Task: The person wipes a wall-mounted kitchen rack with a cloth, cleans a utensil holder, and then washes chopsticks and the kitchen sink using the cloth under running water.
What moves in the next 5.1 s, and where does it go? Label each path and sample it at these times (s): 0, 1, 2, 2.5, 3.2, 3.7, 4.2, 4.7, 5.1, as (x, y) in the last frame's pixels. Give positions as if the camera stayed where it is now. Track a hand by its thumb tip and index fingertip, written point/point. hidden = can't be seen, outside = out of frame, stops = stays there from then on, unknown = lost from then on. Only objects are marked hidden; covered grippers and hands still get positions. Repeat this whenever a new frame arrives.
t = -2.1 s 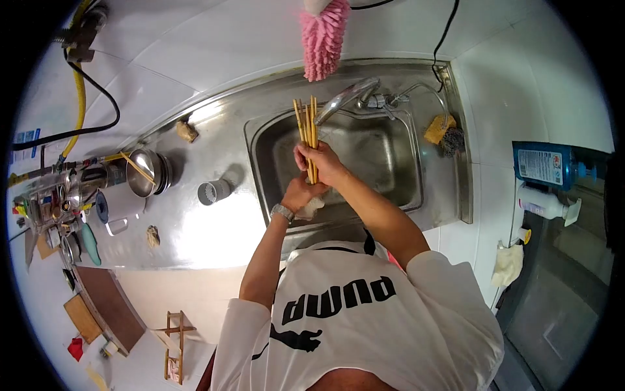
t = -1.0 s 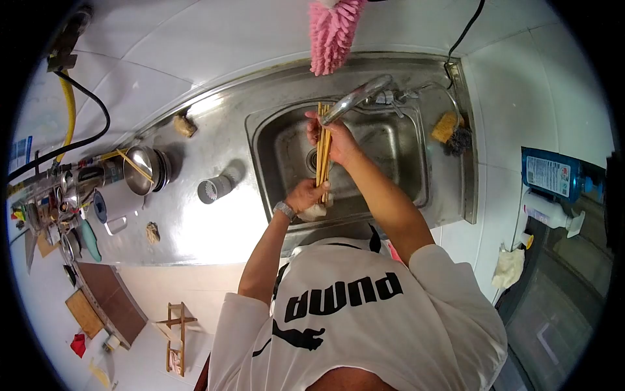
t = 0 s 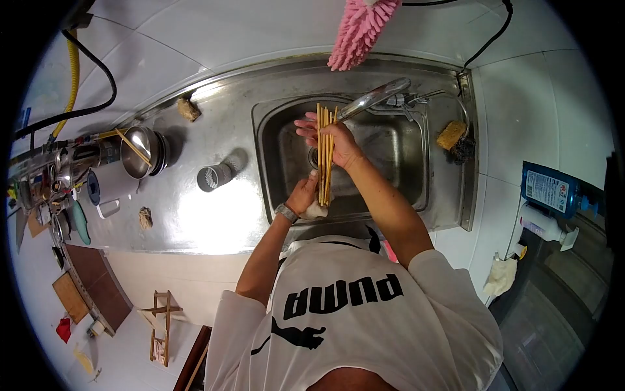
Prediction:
bundle of wooden chopsticks: (326, 154) (324, 154) (344, 148) (349, 149) (329, 151) (317, 149) (315, 147) (323, 124) (332, 142)
off-white dishcloth: (314, 210) (315, 206) (304, 205) (300, 208) (307, 223) (311, 210) (313, 200) (323, 195) (321, 166)
left hand: (319, 173)/(320, 189) (320, 174)/(321, 178) (295, 177)/(302, 183) (296, 184)/(300, 188) (322, 200)/(311, 195) (314, 192)/(312, 189) (302, 181)/(312, 173) (309, 163)/(318, 165) (334, 137)/(324, 139)
right hand: (322, 129)/(309, 115) (321, 128)/(308, 120) (334, 118)/(329, 116) (330, 123)/(324, 122) (329, 112)/(323, 118) (322, 115)/(315, 121) (316, 129)/(313, 131) (315, 130)/(312, 136) (333, 155)/(336, 162)

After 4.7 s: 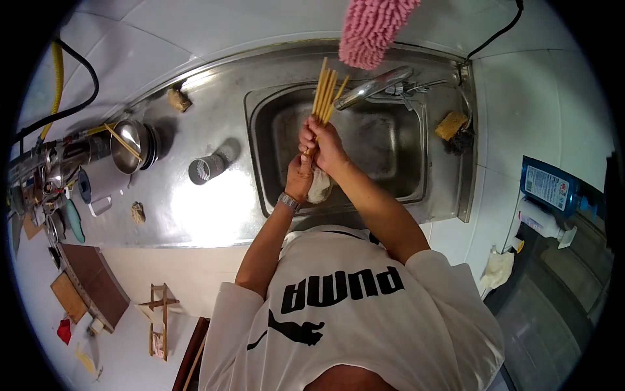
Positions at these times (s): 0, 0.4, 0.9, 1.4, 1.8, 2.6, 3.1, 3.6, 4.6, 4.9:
bundle of wooden chopsticks: (319, 112) (328, 131) (325, 126) (322, 140) (305, 135) (327, 149) (323, 153) (322, 156) (303, 152) (312, 145)
off-white dishcloth: (318, 187) (317, 156) (323, 155) (335, 131) (360, 134) (339, 125) (333, 127) (358, 114) (370, 113) (317, 133)
left hand: (304, 153)/(313, 155) (330, 126)/(319, 128) (335, 121)/(335, 127) (319, 119)/(326, 118) (312, 120)/(315, 127) (334, 171)/(332, 172) (322, 178)/(317, 179) (322, 183)/(311, 192) (307, 172)/(306, 180) (320, 164)/(320, 166)
right hand: (311, 119)/(308, 125) (330, 144)/(332, 152) (331, 143)/(338, 137) (355, 134)/(337, 130) (374, 123)/(364, 119) (350, 105)/(345, 102) (347, 103)/(337, 107) (390, 102)/(381, 100) (375, 111)/(372, 105) (317, 147)/(321, 137)

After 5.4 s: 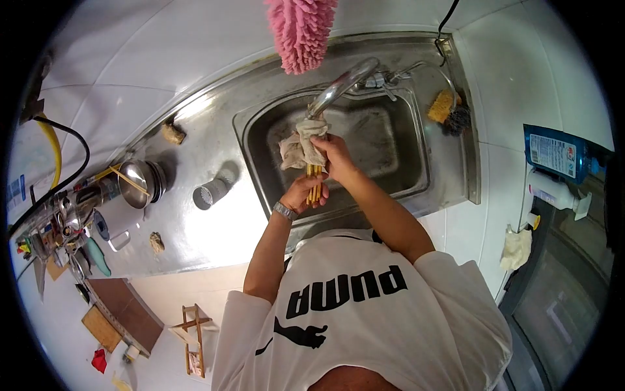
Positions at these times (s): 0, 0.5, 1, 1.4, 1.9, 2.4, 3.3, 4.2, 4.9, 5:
bundle of wooden chopsticks: (314, 166) (311, 161) (313, 161) (316, 167) (319, 167) (301, 155) (316, 168) (307, 162) (313, 158) (313, 159)
off-white dishcloth: (304, 145) (303, 130) (309, 137) (318, 134) (329, 120) (324, 139) (318, 139) (313, 138) (316, 135) (320, 131)
left hand: (320, 175)/(325, 175) (318, 173)/(321, 181) (317, 175)/(317, 183) (320, 187)/(318, 195) (320, 191)/(319, 197) (311, 179)/(309, 186) (313, 188)/(311, 185) (304, 172)/(299, 173) (313, 164)/(313, 182) (312, 164)/(312, 183)
right hand: (315, 137)/(309, 134) (313, 123)/(306, 126) (315, 123)/(310, 125) (321, 118)/(316, 126) (335, 111)/(332, 117) (316, 154)/(321, 148) (315, 125)/(318, 127) (313, 132)/(308, 132) (322, 124)/(319, 122) (321, 128)/(320, 125)

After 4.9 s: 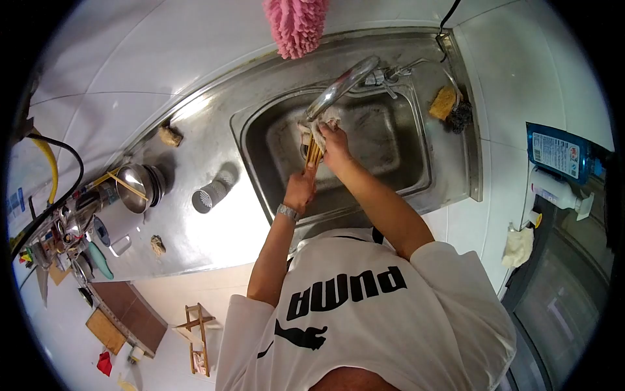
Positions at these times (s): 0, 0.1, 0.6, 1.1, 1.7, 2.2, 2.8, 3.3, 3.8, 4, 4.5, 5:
bundle of wooden chopsticks: (312, 158) (313, 159) (295, 160) (309, 162) (310, 160) (314, 159) (313, 164) (297, 127) (311, 151) (315, 153) (304, 150) (312, 162)
off-white dishcloth: (315, 135) (319, 131) (341, 123) (309, 138) (309, 137) (313, 148) (313, 139) (310, 142) (335, 111) (342, 104) (332, 130) (308, 131)
left hand: (313, 164)/(313, 183) (312, 165)/(312, 184) (302, 177)/(302, 193) (318, 176)/(317, 185) (314, 179)/(310, 177) (310, 180)/(305, 176) (315, 178)/(307, 178) (309, 176)/(292, 167) (322, 163)/(306, 174) (317, 169)/(307, 181) (301, 162)/(309, 174) (315, 169)/(322, 181)
right hand: (321, 123)/(318, 121) (321, 127)/(319, 125) (342, 117)/(339, 114) (307, 132)/(310, 131) (309, 122)/(314, 121) (312, 131)/(313, 135) (307, 125)/(308, 125) (311, 150)/(311, 140) (322, 145)/(320, 142) (330, 129)/(326, 127) (338, 120)/(335, 117) (315, 132)/(323, 115)

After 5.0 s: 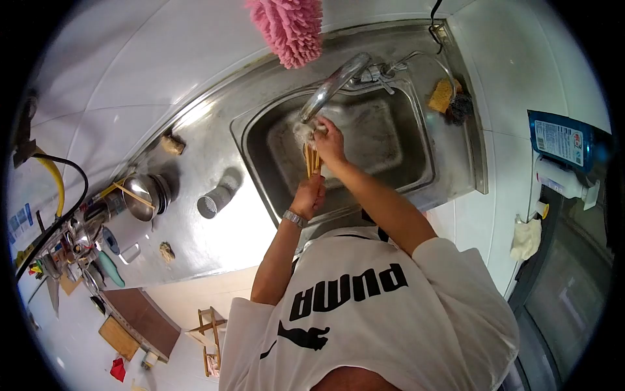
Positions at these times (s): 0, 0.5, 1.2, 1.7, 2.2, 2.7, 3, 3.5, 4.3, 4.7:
off-white dishcloth: (307, 132) (313, 131) (316, 135) (321, 143) (317, 131) (316, 136) (323, 133) (329, 123) (330, 129) (335, 137)
left hand: (316, 170)/(323, 181) (313, 165)/(318, 179) (312, 168)/(316, 180) (320, 173)/(321, 181) (314, 174)/(316, 183) (311, 166)/(320, 179) (315, 170)/(324, 183) (322, 183)/(331, 193) (325, 181)/(323, 189) (309, 181)/(317, 181)
right hand: (314, 133)/(321, 115) (309, 132)/(310, 129) (317, 126)/(314, 126) (317, 135)/(316, 135) (315, 121)/(315, 122) (310, 148)/(309, 145) (318, 122)/(318, 122) (319, 120)/(319, 113) (322, 125)/(323, 131) (343, 118)/(331, 122)

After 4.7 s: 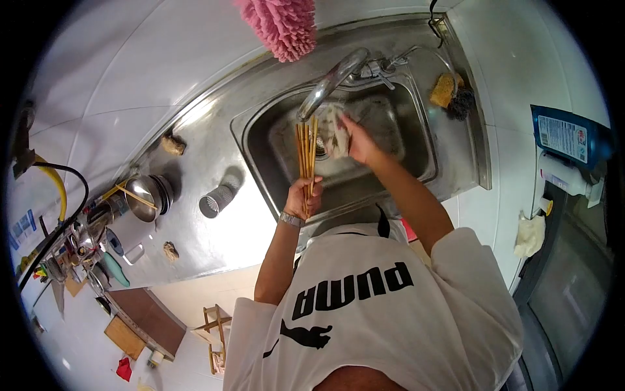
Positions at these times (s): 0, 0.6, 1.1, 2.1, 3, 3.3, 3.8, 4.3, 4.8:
bundle of wooden chopsticks: (307, 161) (313, 156) (313, 161) (312, 157) (310, 155) (311, 155) (312, 156) (306, 158) (310, 137)
off-white dishcloth: (336, 134) (324, 137) (306, 140) (318, 129) (318, 136) (323, 134) (330, 139) (313, 141) (294, 150)
left hand: (310, 179)/(319, 179) (318, 165)/(322, 173) (323, 176)/(320, 184) (312, 174)/(311, 177) (298, 171)/(295, 168) (294, 173)/(293, 172) (292, 175)/(291, 174) (300, 166)/(294, 162) (300, 167)/(287, 171)
right hand: (343, 114)/(332, 119) (315, 133)/(313, 129) (310, 148)/(314, 135) (323, 139)/(320, 129) (324, 135)/(325, 136) (322, 134)/(321, 132) (328, 141)/(329, 133) (320, 154)/(316, 146) (303, 150)/(301, 148)

